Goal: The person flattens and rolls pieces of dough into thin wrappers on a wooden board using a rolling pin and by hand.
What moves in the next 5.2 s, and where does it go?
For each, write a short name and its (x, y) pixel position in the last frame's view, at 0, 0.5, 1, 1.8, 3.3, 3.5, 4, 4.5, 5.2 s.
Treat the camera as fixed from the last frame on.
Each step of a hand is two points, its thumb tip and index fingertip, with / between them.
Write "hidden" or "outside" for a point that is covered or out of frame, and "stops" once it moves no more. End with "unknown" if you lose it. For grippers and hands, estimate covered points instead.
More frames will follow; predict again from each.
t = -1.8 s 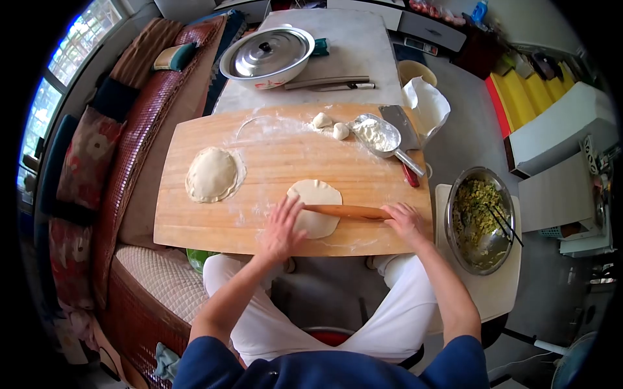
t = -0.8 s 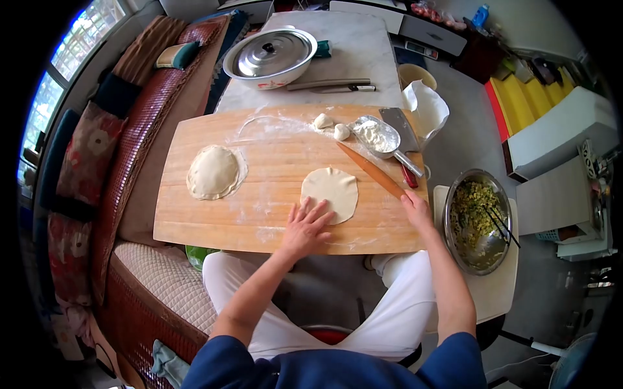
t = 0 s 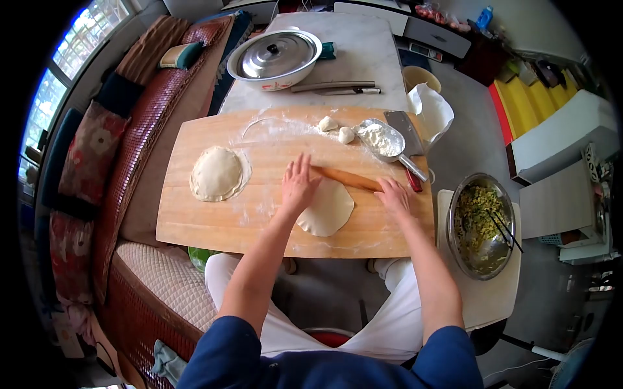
wooden rolling pin: (349, 179) (362, 170) (364, 169) (371, 165) (364, 169) stops
thin round dough wrapper: (324, 206) (324, 205) (233, 172) (214, 173) stops
piece of white dough: (328, 124) (328, 124) (328, 124) (326, 127) (298, 204) (301, 204) (311, 153) (317, 170) (330, 209)
left hand: (319, 182)/(306, 158) (311, 197)/(306, 189) (219, 165)/(215, 164) (333, 133)/(333, 126) (299, 176)/(292, 162) (299, 205)/(290, 188) (315, 163)/(311, 150) (324, 149)/(323, 130) (330, 198)/(324, 176)
right hand: (374, 194)/(378, 178) (384, 200)/(391, 190) stops

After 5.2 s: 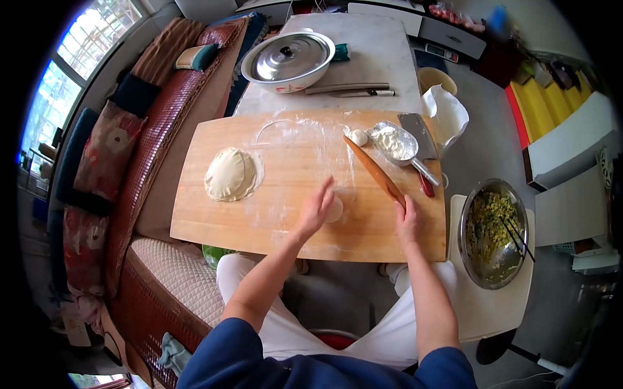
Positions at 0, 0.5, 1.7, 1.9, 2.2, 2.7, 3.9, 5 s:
wooden rolling pin: (376, 171) (377, 172) (377, 172) (377, 174) (377, 173) (377, 173) (347, 236) (345, 202)
left hand: (341, 202)/(336, 179) (335, 183)/(332, 168) (327, 196)/(317, 176) (333, 157)/(320, 142) (364, 170)/(354, 149) (370, 215)/(363, 191) (325, 257)/(315, 221) (321, 203)/(303, 178)
right hand: (396, 203)/(404, 195) (395, 202)/(405, 194) (395, 204)/(404, 197) (395, 203)/(405, 195) (397, 200)/(405, 192) (396, 202)/(405, 194) (375, 245)/(374, 230) (370, 204)/(369, 193)

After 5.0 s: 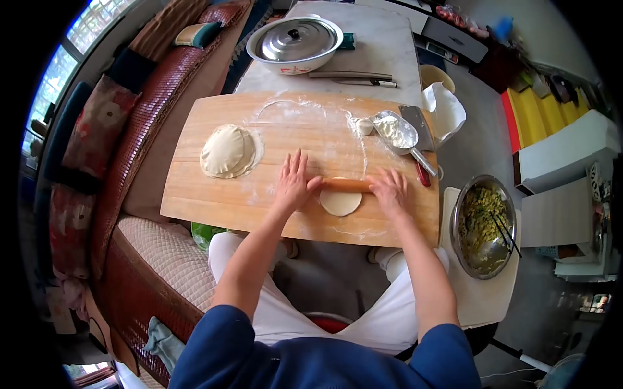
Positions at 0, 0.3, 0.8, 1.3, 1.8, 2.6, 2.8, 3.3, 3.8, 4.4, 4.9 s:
wooden rolling pin: (346, 185) (345, 216) (341, 211) (344, 201) (342, 195) (353, 219) (347, 184) (355, 183) (357, 182) (354, 167) (391, 164)
piece of white dough: (341, 199) (341, 199) (341, 199) (341, 199) (341, 199) (341, 199) (341, 199) (341, 199) (360, 176) (376, 183) (385, 143)
left hand: (321, 184)/(305, 158) (319, 234)/(314, 200) (320, 227)/(310, 193) (321, 211)/(311, 180) (321, 202)/(311, 172) (330, 248)/(324, 211) (323, 187)/(310, 162) (329, 181)/(316, 156) (327, 165)/(315, 142) (347, 184)/(348, 175) (357, 135)/(356, 130)
right hand: (369, 188)/(369, 177) (373, 216)/(371, 206) (370, 214)/(367, 201) (373, 205)/(369, 194) (373, 198)/(369, 186) (381, 218)/(377, 205) (374, 186)/(369, 175) (383, 187)/(378, 177) (379, 191)/(376, 176) (385, 193)/(385, 176) (404, 195)/(412, 182)

